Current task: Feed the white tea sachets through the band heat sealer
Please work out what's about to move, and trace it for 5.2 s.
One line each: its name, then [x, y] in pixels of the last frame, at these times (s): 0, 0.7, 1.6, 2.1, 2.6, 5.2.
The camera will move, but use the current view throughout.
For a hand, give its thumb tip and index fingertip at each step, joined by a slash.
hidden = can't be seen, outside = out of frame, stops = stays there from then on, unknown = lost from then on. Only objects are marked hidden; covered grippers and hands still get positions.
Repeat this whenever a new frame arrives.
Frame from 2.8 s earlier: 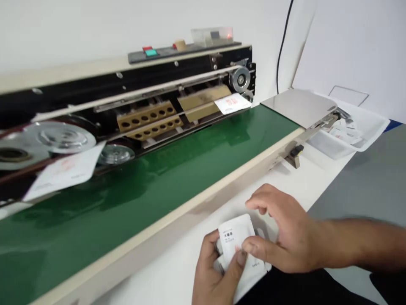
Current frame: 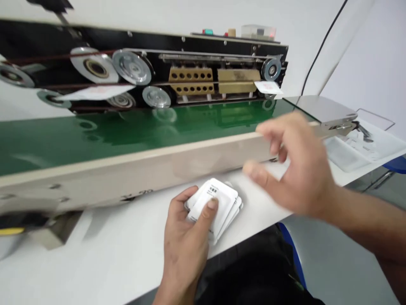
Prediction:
white tea sachet with red print: [213, 205] [205, 200] [302, 90] [283, 88] [249, 87] [249, 87]
white tea sachet with red print: hidden hidden hidden hidden [212, 194] [240, 90]
left hand: [213, 197]/[196, 189] [186, 202]/[194, 193] unknown
right hand: [249, 158]/[257, 130] [212, 205]/[227, 172] [307, 82]/[318, 78] [286, 89]/[284, 88] [237, 159]/[239, 144] [225, 204]/[226, 173]

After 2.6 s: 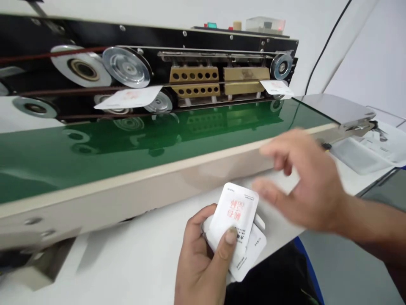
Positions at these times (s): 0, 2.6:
white tea sachet with red print: [234, 217] [263, 90]
left hand: [234, 222]/[215, 208] [226, 219]/[213, 212]
right hand: [260, 172]/[262, 155] [250, 229]/[248, 190]

